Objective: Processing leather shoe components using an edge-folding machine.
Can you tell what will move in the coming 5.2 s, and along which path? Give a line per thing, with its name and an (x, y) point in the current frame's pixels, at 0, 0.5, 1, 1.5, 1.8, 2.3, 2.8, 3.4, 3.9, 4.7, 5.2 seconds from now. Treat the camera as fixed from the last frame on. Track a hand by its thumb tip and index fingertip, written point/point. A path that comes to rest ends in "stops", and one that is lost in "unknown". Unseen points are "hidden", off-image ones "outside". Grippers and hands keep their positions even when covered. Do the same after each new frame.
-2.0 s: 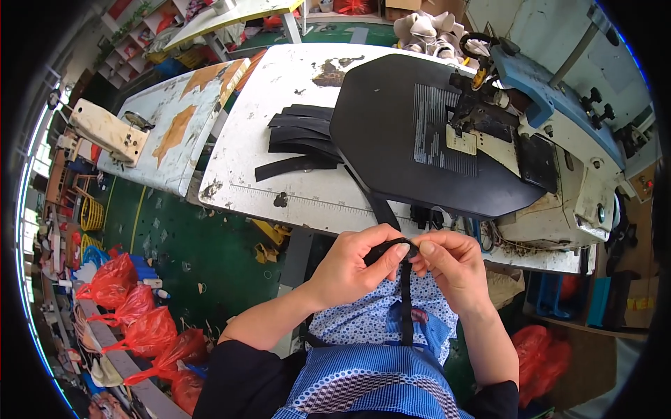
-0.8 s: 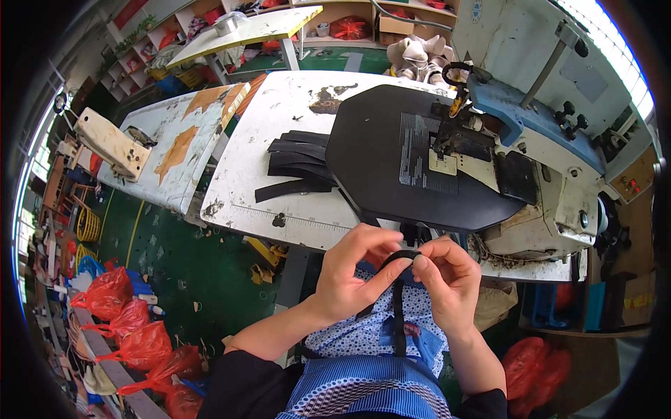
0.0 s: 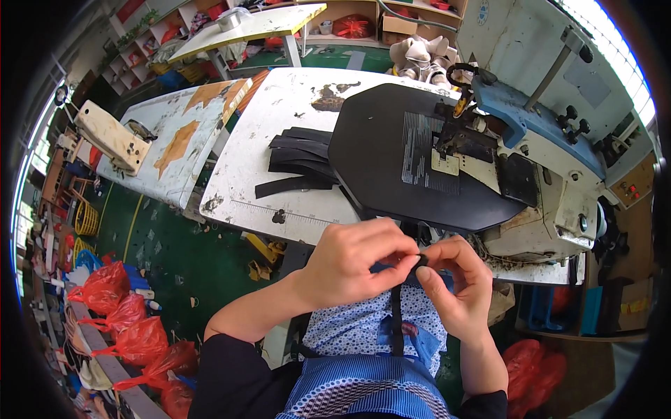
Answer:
black leather strip: (417, 260) (435, 232) (442, 201) (431, 186) (437, 177) (438, 175) (441, 184) (450, 183) (443, 188) (439, 184) (441, 182)
left hand: (407, 261)/(412, 249) (414, 165)/(410, 163) (410, 179)/(410, 168) (406, 171)/(402, 167) (410, 174)/(403, 168) (387, 146)/(380, 140) (396, 211)/(413, 192) (430, 196)/(433, 166) (433, 203)/(436, 169) (430, 188)/(430, 170) (429, 192)/(431, 165)
right hand: (420, 267)/(426, 254) (452, 246)/(436, 214) (440, 227)/(441, 212) (425, 232)/(425, 218) (419, 236)/(420, 223) (415, 236)/(417, 224) (418, 239)/(425, 221) (451, 208)/(448, 186) (444, 218)/(444, 195) (448, 240)/(443, 212) (439, 254)/(448, 222)

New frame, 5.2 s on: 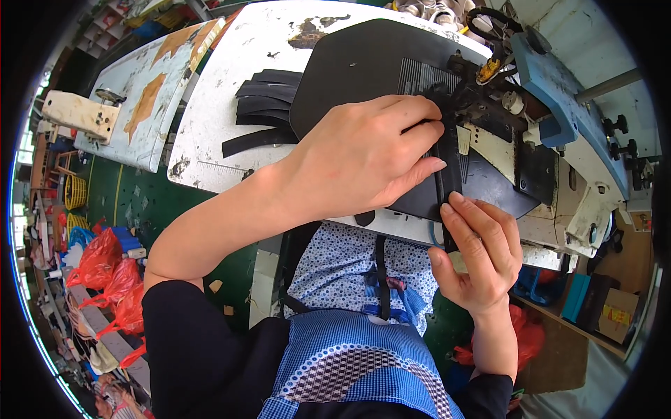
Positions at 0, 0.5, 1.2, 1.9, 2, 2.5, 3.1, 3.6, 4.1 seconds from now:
black leather strip: (449, 173) (447, 142) (442, 94) (437, 44) (437, 46) outside (368, 177) stops
black leather strip: (259, 137) (259, 137) (259, 137) (259, 137) (259, 137) (259, 137) (259, 137) (247, 161) (244, 166)
left hand: (429, 166)/(435, 132) (429, 175)/(434, 134) (424, 125)/(428, 94) (437, 62)/(430, 37) (431, 61)/(431, 35) (358, 55)/outside (381, 200)/(377, 169) (273, 164)/(266, 154) (275, 151)/(274, 139)
right hand: (432, 242)/(447, 208) (430, 223)/(447, 190) (421, 188)/(445, 149) (425, 187)/(446, 151) (426, 186)/(446, 149) (436, 184)/(448, 160) (402, 271)/(398, 266) (374, 261)/(370, 255) (426, 244)/(425, 234)

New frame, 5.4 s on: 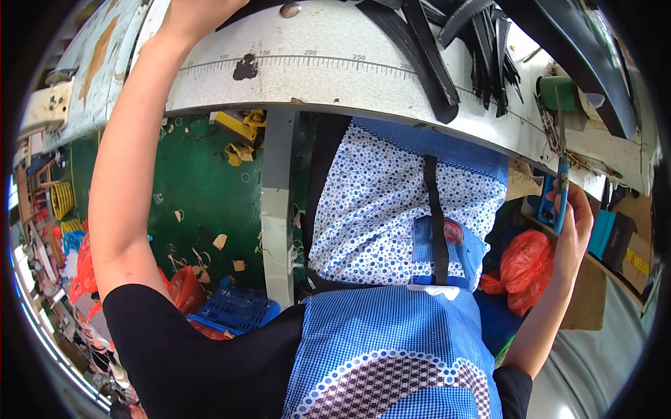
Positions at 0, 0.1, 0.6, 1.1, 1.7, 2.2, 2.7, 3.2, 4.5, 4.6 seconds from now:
black leather strip: (250, 7) (255, 4) (250, 88) (425, 216) (424, 210) (421, 206) (409, 200) (427, 213) (354, 89) (348, 94)
black leather strip: hidden hidden (260, 88) (413, 224) (443, 209) (447, 225) (424, 208) (436, 217) (357, 94) (352, 97)
blue-handled scissors: (561, 162) (560, 170) (522, 229) (478, 209) (490, 205) (467, 219) (454, 217) (452, 217) (543, 121) (539, 120)
left hand: outside outside (256, 64)/(286, 44) (442, 244)/(443, 221) (445, 235)/(437, 224) (434, 212)/(432, 209) (430, 200)/(426, 195) (438, 200)/(440, 198) (337, 50)/(358, 58) (339, 50)/(358, 55)
right hand: (562, 196)/(558, 184) (559, 203)/(554, 192) (496, 261)/(512, 241) (480, 231)/(492, 214) (451, 232)/(469, 216) (447, 243)/(461, 226) (431, 247)/(453, 220) (437, 247)/(458, 223) (527, 125)/(541, 121) (527, 125)/(541, 121)

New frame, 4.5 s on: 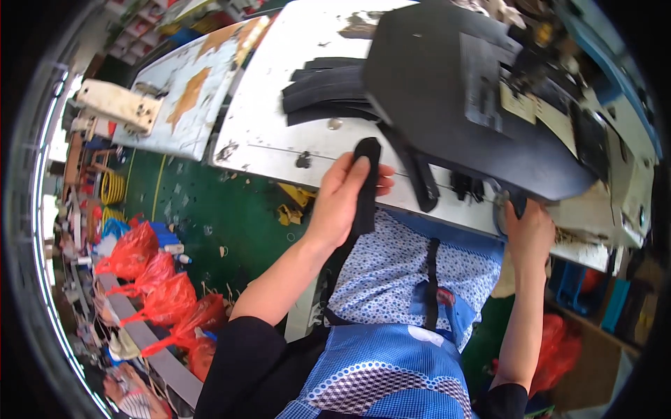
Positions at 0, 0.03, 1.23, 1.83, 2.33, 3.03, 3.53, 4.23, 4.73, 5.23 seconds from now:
black leather strip: (366, 183) (362, 186) (397, 216) (476, 141) (520, 155) (515, 157) (510, 168) (509, 141) (505, 110) (497, 82)
black leather strip: (368, 186) (365, 188) (369, 169) hidden hidden hidden hidden hidden hidden hidden
blue-handled scissors: (512, 197) (510, 197) (505, 211) stops
left hand: (357, 158)/(371, 162) (358, 157)/(372, 160) (346, 132)/(332, 102) (472, 176)/(478, 118) (506, 153)/(499, 104) (504, 154)/(505, 107) (494, 138)/(505, 106) (496, 149)/(494, 100) (496, 142)/(496, 91) (492, 123)/(489, 78)
right hand: (509, 202)/(524, 196) (510, 203)/(524, 197) (431, 218)/(427, 207) (501, 210)/(488, 169) (519, 180)/(530, 148) (514, 195)/(528, 157) (516, 214)/(520, 172) (509, 228)/(518, 185) (502, 209)/(518, 167) (500, 186)/(513, 138)

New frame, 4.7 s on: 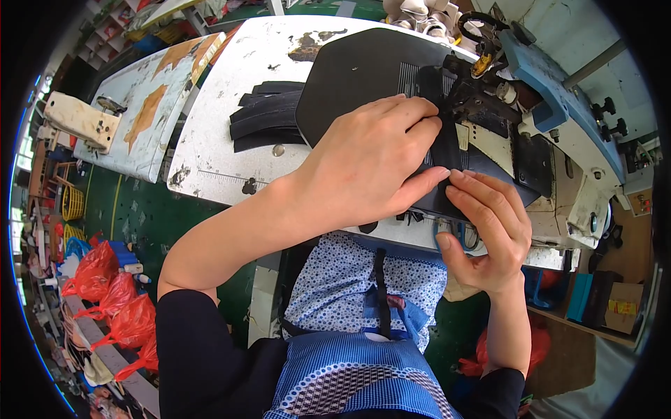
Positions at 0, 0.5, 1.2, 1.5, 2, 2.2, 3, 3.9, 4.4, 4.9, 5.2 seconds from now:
black leather strip: (445, 141) (439, 115) (433, 73) (418, 46) (359, 150) (376, 147) (413, 199) (451, 180) (447, 177) (445, 159) (440, 138)
left hand: (435, 171)/(437, 124) (432, 153)/(433, 110) (424, 108)/(424, 74) (411, 65)/(403, 39) (321, 195)/(326, 171) (318, 184)/(354, 163) (386, 193)/(414, 183) (424, 165)/(438, 137) (430, 158)/(434, 126) (426, 174)/(432, 135) (424, 167)/(430, 134)
right hand: (439, 230)/(454, 193) (438, 209)/(451, 167) (430, 193)/(446, 147) (433, 192)/(446, 148) (395, 237)/(397, 167) (414, 231)/(418, 186) (430, 224)/(431, 188) (456, 212)/(462, 181) (438, 226)/(444, 192) (425, 236)/(439, 194) (419, 231)/(436, 187)

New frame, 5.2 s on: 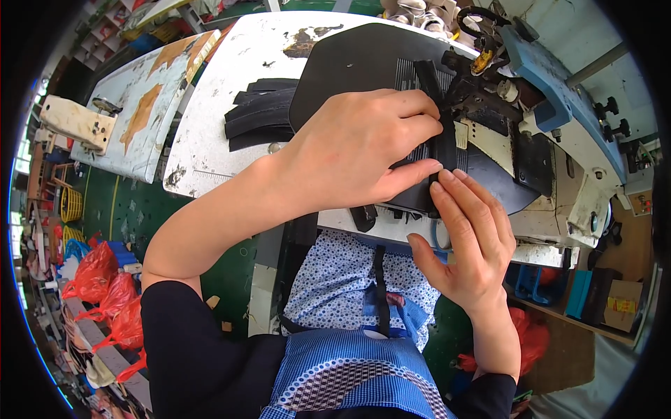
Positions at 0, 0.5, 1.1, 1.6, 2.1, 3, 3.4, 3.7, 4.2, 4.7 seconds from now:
black leather strip: (443, 136) (444, 107) (437, 81) (434, 73) (429, 61) (395, 45) (352, 59) (327, 65) (437, 86) (364, 60)
left hand: (426, 166)/(433, 132) (424, 141)/(429, 117) (423, 119)/(428, 98) (412, 117)/(426, 113) (411, 109)/(426, 106) (416, 113)/(429, 109) (420, 116)/(432, 108) (421, 115)/(432, 105) (420, 97)/(426, 88) (386, 71)/(390, 65)
right hand: (421, 231)/(439, 187) (416, 213)/(436, 165) (392, 218)/(428, 152) (374, 218)/(428, 142) (367, 209)/(427, 136) (379, 196)/(437, 132) (392, 196)/(444, 138) (396, 195)/(444, 143) (407, 186)/(442, 144) (410, 183)/(440, 146)

